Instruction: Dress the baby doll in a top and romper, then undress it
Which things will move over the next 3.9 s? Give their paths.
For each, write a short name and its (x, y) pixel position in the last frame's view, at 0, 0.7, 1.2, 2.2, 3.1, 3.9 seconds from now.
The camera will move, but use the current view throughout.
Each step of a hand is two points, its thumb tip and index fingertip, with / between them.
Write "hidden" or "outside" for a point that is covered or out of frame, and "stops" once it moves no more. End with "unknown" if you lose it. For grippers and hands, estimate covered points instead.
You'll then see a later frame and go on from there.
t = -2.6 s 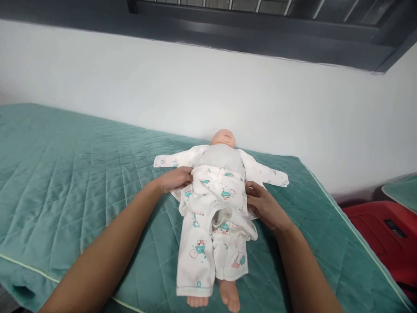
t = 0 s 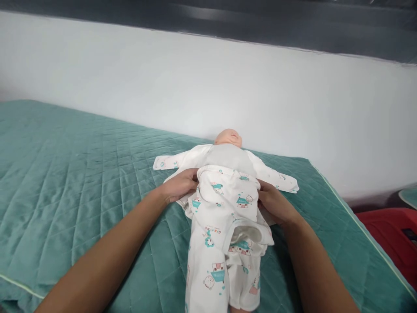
left hand: (204, 193)/(215, 179) (207, 183)/(214, 178) (198, 178)/(201, 179) (198, 172)/(200, 168) (211, 176)/(210, 173) (211, 163)/(206, 166)
right hand: (246, 193)/(241, 188) (249, 196)/(243, 188) (250, 196)/(241, 189) (253, 189)/(249, 189) (246, 181)/(249, 180) (241, 177)/(245, 182)

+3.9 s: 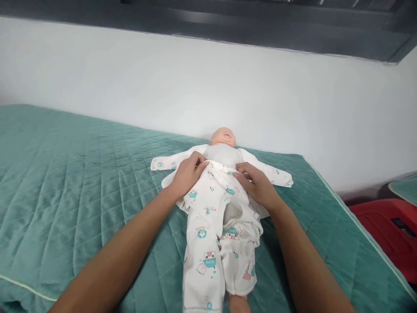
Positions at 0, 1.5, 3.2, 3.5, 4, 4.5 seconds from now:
left hand: (208, 161)/(204, 164) (196, 174)/(199, 171) (209, 166)/(211, 169) (211, 165)/(213, 168) (214, 175)/(213, 172) (214, 173)/(215, 169)
right hand: (237, 173)/(241, 178) (247, 175)/(247, 175) unknown

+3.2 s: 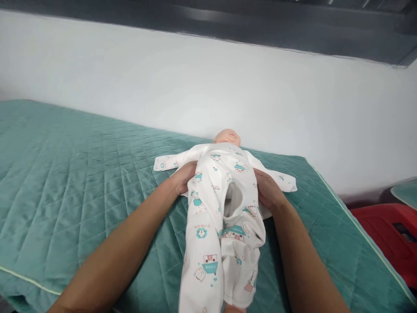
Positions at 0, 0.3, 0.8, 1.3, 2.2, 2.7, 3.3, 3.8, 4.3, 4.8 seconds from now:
left hand: (211, 166)/(213, 170) (213, 166)/(216, 169) (216, 175)/(216, 173) (216, 173)/(217, 169) (218, 171)/(217, 173) (214, 164)/(217, 171) (210, 170)/(213, 170) (202, 159)/(205, 161) (215, 160)/(215, 160) (213, 152)/(208, 154)

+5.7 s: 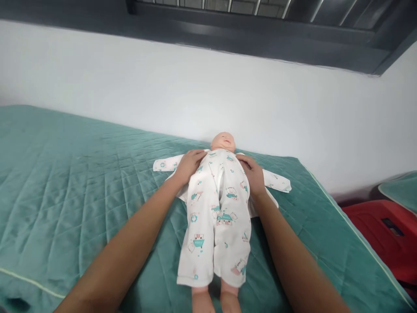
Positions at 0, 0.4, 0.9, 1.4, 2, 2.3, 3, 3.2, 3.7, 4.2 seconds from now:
white printed baby pants: (218, 209) (216, 211) (218, 223) (220, 226) (222, 229) (221, 212) (225, 224) (224, 229) (217, 217) (220, 219)
left hand: (203, 158)/(210, 155) (182, 220)/(188, 212) (192, 287)/(200, 276) outside outside (226, 289)/(229, 282) outside/(238, 302) outside (184, 217)/(191, 200) (194, 218)/(204, 208)
right hand: (241, 162)/(236, 159) (244, 219)/(242, 207) (212, 309)/(206, 294) (215, 300)/(212, 311) (252, 296)/(248, 279) (241, 283)/(236, 280) outside outside (249, 238)/(241, 222) (240, 221)/(232, 214)

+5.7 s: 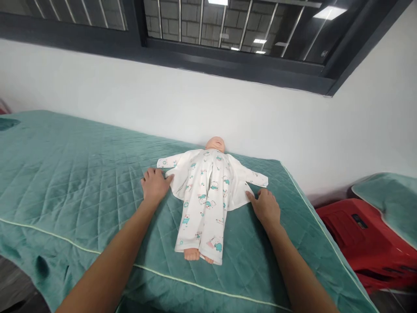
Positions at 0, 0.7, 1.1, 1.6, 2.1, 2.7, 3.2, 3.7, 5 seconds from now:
left hand: (171, 176)/(164, 174) (205, 176)/(205, 181) (212, 145)/(213, 144) (214, 148)/(215, 151) (214, 148)/(215, 151) (213, 151)/(216, 147) (211, 153)/(216, 150) (214, 151)/(218, 155) (212, 161)/(211, 164)
right hand: (249, 191)/(255, 196) (226, 172)/(229, 184) (215, 148)/(221, 155) (219, 149)/(219, 154) (218, 148)/(216, 151) (212, 153)/(214, 152) (211, 155)/(214, 150) (214, 160)/(213, 155) (217, 166)/(218, 168)

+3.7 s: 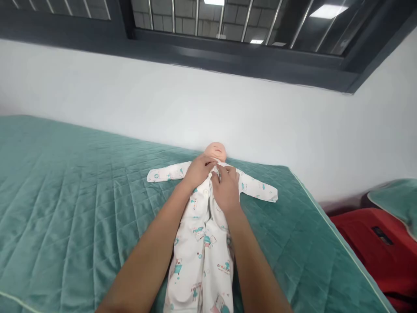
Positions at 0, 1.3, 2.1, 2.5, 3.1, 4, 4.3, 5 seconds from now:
left hand: (216, 162)/(219, 166) (213, 176)/(212, 179) (216, 175)/(214, 176) (213, 176)/(213, 175) (215, 178)/(214, 172) (210, 180)/(210, 173) (209, 181)/(209, 176) (211, 196)/(209, 197)
right hand: (215, 173)/(214, 166) (220, 182)/(220, 184) (217, 177)/(215, 175) (213, 180)/(214, 177) (213, 184)/(214, 178) (211, 185)/(214, 177) (211, 186)/(214, 177) (215, 193)/(227, 203)

